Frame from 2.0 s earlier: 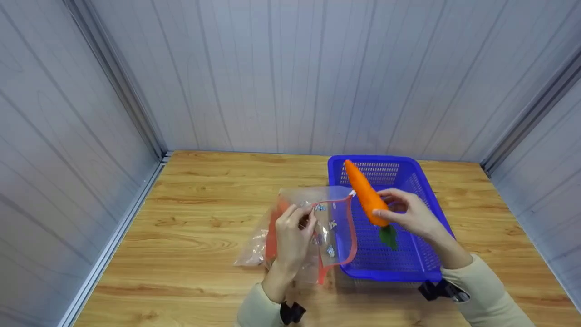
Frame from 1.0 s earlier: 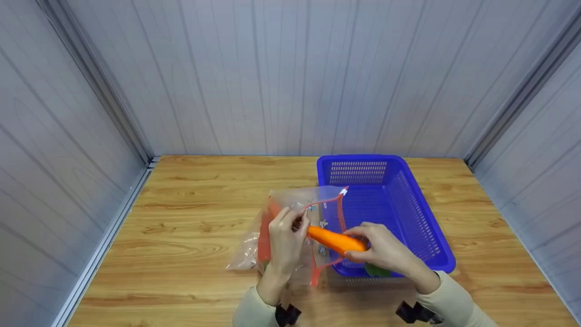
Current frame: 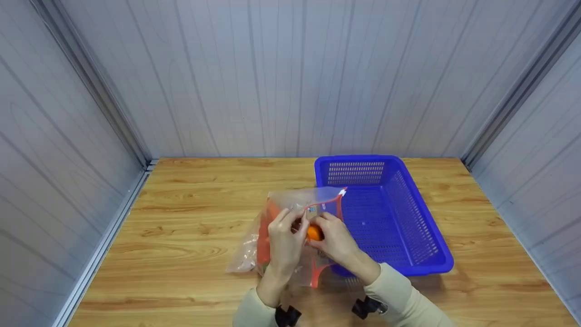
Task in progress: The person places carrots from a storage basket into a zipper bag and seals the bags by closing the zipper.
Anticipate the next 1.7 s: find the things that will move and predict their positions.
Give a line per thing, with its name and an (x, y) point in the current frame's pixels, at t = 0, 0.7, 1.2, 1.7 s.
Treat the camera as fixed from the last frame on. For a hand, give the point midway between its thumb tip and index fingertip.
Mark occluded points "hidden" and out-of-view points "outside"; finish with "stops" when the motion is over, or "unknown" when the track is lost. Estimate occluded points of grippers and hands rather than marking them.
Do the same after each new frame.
orange carrot with green leaves: (311, 233) (299, 237) (297, 236) (295, 234)
clear zipper bag with red seal: (295, 234) (296, 234) (306, 231) (306, 226)
left hand: (303, 212) (299, 208) (296, 197) (291, 189)
right hand: (305, 232) (315, 216) (340, 191) (342, 180)

